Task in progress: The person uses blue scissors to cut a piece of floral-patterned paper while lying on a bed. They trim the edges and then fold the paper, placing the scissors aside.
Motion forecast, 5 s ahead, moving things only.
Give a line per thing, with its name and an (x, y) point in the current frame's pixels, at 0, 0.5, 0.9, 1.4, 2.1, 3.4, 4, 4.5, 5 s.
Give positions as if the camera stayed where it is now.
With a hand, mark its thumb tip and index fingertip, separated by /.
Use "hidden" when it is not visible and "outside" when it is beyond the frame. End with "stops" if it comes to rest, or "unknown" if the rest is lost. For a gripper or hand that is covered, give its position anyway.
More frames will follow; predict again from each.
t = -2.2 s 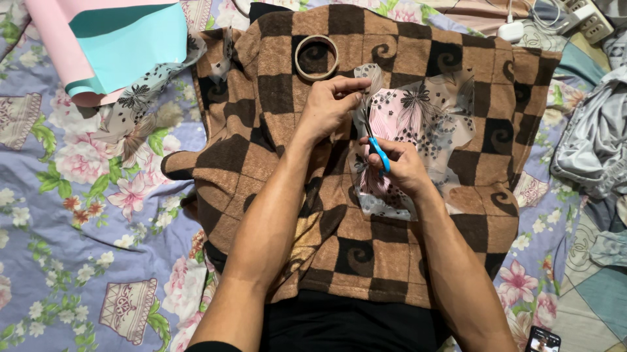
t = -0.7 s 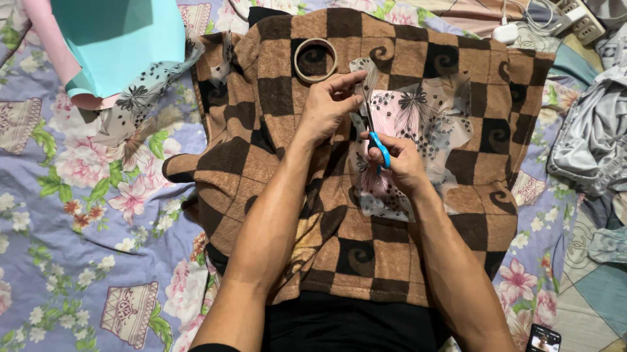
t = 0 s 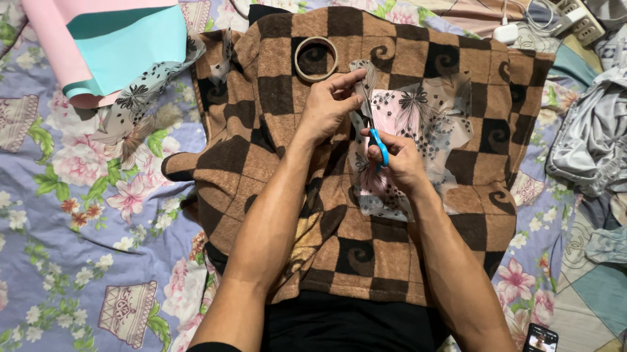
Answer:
blue-handled scissors: (375, 137) (377, 136) (378, 135) (377, 134) (377, 134) (377, 133) (394, 134) (411, 102) (398, 100)
pink paper card: (394, 131) (394, 131) (394, 131) (394, 131) (394, 131) (394, 131) (394, 131) (398, 149) (386, 161)
translucent floral-patterned sheet: (421, 133) (422, 133) (422, 133) (421, 133) (421, 133) (422, 134) (422, 126) (438, 135) (429, 140)
left hand: (363, 101)/(364, 72) (363, 103)/(367, 73) (364, 106)/(368, 76) (364, 107)/(370, 77) (363, 109)/(369, 80) (366, 113)/(374, 82) (362, 110)/(368, 72) (371, 121)/(385, 82) (311, 61)/(306, 50)
right hand: (370, 149)/(362, 134) (371, 149)/(364, 134) (372, 145)/(364, 132) (372, 147)/(365, 134) (372, 146)/(364, 133) (371, 145)/(363, 132) (392, 141)/(380, 132) (392, 107)/(402, 95) (380, 102)/(391, 92)

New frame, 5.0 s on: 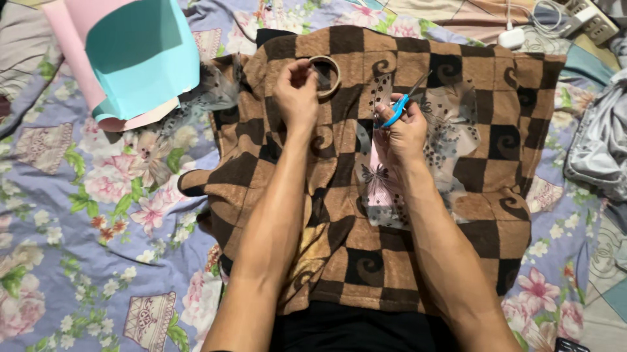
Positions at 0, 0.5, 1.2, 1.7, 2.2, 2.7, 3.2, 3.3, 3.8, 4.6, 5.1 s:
blue-handled scissors: (401, 105) (419, 121) (440, 143) (445, 144) (446, 148) (446, 137) (445, 136) (491, 129) (444, 100) (455, 107) (410, 114)
pink paper card: (381, 164) (388, 154) (410, 152) (407, 153) (407, 151) (406, 151) (415, 150) (446, 134) (409, 99) (393, 123) (400, 130)
translucent floral-patterned sheet: (434, 142) (441, 143) (435, 127) (436, 130) (438, 129) (383, 69) (374, 75) (374, 77) (370, 70) (393, 65) (393, 65)
left hand: (314, 72)/(308, 62) (330, 81)/(326, 67) (375, 118)/(369, 116) (378, 152)/(379, 149) (378, 157)/(378, 155) (353, 101)/(349, 99) (341, 101)/(337, 99) (349, 110)/(349, 108) (373, 137)/(372, 131) (385, 157)/(389, 149) (396, 134)/(398, 133)
right hand: (382, 107)/(394, 97) (401, 122)/(412, 111) (413, 138)/(429, 125) (420, 139)/(432, 129) (422, 139)/(436, 132) (418, 130)/(447, 120) (429, 133)/(449, 120) (468, 122)/(491, 116) (413, 91)/(430, 78) (441, 114)/(470, 81) (409, 111)/(412, 115)

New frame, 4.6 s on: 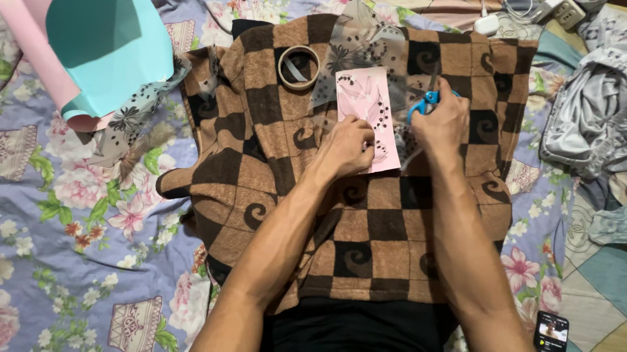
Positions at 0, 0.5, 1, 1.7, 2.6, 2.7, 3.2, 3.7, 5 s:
blue-handled scissors: (430, 99) (386, 106) (392, 100) (435, 130) stops
pink paper card: (369, 117) (375, 122) (369, 120) (371, 120) (380, 125) (377, 125) (376, 119) (376, 99) (362, 127)
left hand: (366, 152)/(370, 144) (375, 128)/(377, 128) (343, 94)/(344, 91) (346, 100)/(342, 99) (354, 113)/(348, 106) (352, 108)/(350, 106) (333, 92)/(330, 88) (342, 91)/(335, 92) (350, 97)/(344, 109)
right hand: (419, 106)/(446, 73) (387, 105)/(391, 108) (387, 115)/(398, 102) (381, 105)/(411, 67) (405, 116)/(431, 93) (396, 113)/(423, 82) (416, 105)/(416, 102) (416, 106)/(413, 95) (356, 116)/(360, 109)

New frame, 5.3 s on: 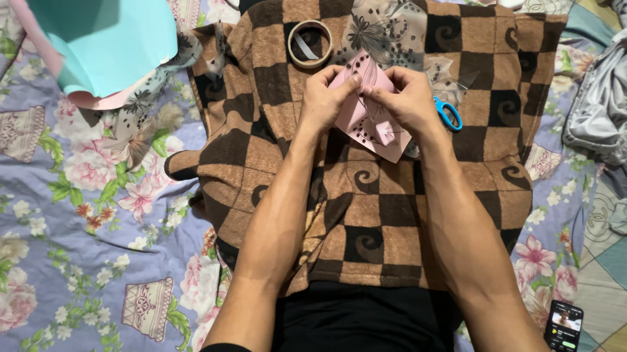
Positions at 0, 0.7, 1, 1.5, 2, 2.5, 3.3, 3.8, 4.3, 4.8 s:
roll of tape: (310, 44) (310, 44) (310, 44) (310, 44) (310, 44) (310, 44) (310, 44) (310, 44) (310, 44) (310, 24)
pink paper card: (371, 110) (379, 111) (380, 112) (380, 114) (377, 117) (378, 125) (374, 134) (370, 141) stops
left hand: (360, 76)/(356, 77) (364, 88)/(351, 64) (360, 87)/(356, 72) (360, 86)/(355, 66) (356, 82)/(354, 66) (360, 90)/(356, 89) (362, 93)/(359, 91) (354, 95)/(353, 94) (326, 70)/(319, 62) (318, 57)/(317, 49)
right hand: (365, 90)/(372, 85) (377, 77)/(382, 67) (379, 76)/(381, 71) (389, 74)/(392, 72) (388, 79)/(391, 73) (390, 87)/(390, 82) (404, 82)/(394, 82) (404, 90)/(404, 84) (376, 105)/(374, 98) (378, 106)/(377, 99)

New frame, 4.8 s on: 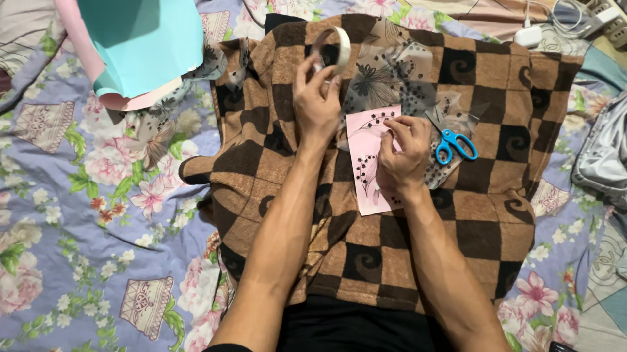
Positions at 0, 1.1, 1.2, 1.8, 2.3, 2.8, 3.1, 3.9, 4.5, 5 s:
blue-handled scissors: (450, 139) (450, 139) (443, 142) (443, 147) (441, 132) (422, 130) (423, 126) (425, 127) (424, 125) (441, 124)
roll of tape: (331, 52) (387, 110) (386, 112) (379, 115) (380, 120) (384, 126) (384, 126) (384, 128) (384, 120) (325, 78)
left hand: (335, 81)/(335, 74) (397, 131)/(394, 87) (396, 131)/(394, 87) (393, 131)/(389, 92) (393, 137)/(393, 97) (394, 144)/(397, 104) (394, 143)/(398, 103) (394, 145)/(397, 106) (392, 141)/(391, 86) (341, 95)/(343, 49)
right hand: (389, 131)/(388, 124) (433, 130)/(434, 125) (451, 141)/(457, 136) (445, 159)/(461, 158) (443, 144)/(453, 126) (430, 143)/(434, 124) (431, 140)/(434, 121) (432, 142)/(434, 124) (433, 143)/(436, 122) (443, 134)/(457, 123)

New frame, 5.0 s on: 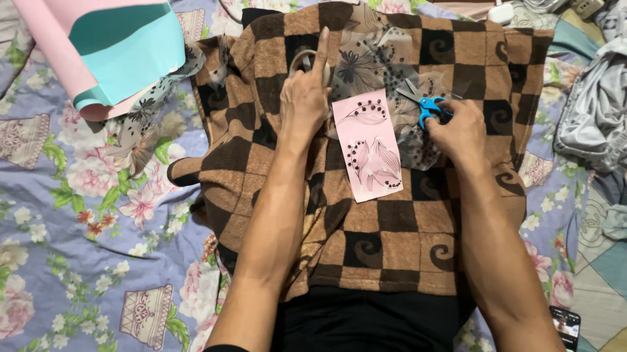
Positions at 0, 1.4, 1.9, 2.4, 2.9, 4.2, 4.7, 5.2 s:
blue-handled scissors: (427, 105) (444, 108) stops
roll of tape: (309, 68) (316, 81) stops
pink paper card: (368, 146) (374, 149) (372, 148) (377, 130) (379, 129) (375, 136) (370, 145) (373, 148)
left hand: (326, 86)/(324, 37) (370, 117)/(365, 81) (353, 122)/(338, 119) (362, 106)/(356, 98) (369, 108)/(360, 91) (374, 105)/(365, 89) (378, 100)/(376, 100) (378, 106)/(377, 104)
right hand: (429, 116)/(441, 104) (388, 95)/(389, 95) (393, 108)/(392, 110) (413, 110)/(411, 106) (400, 107)/(400, 103) (396, 101)/(397, 99) (391, 109)/(393, 107) (401, 100)/(401, 101)

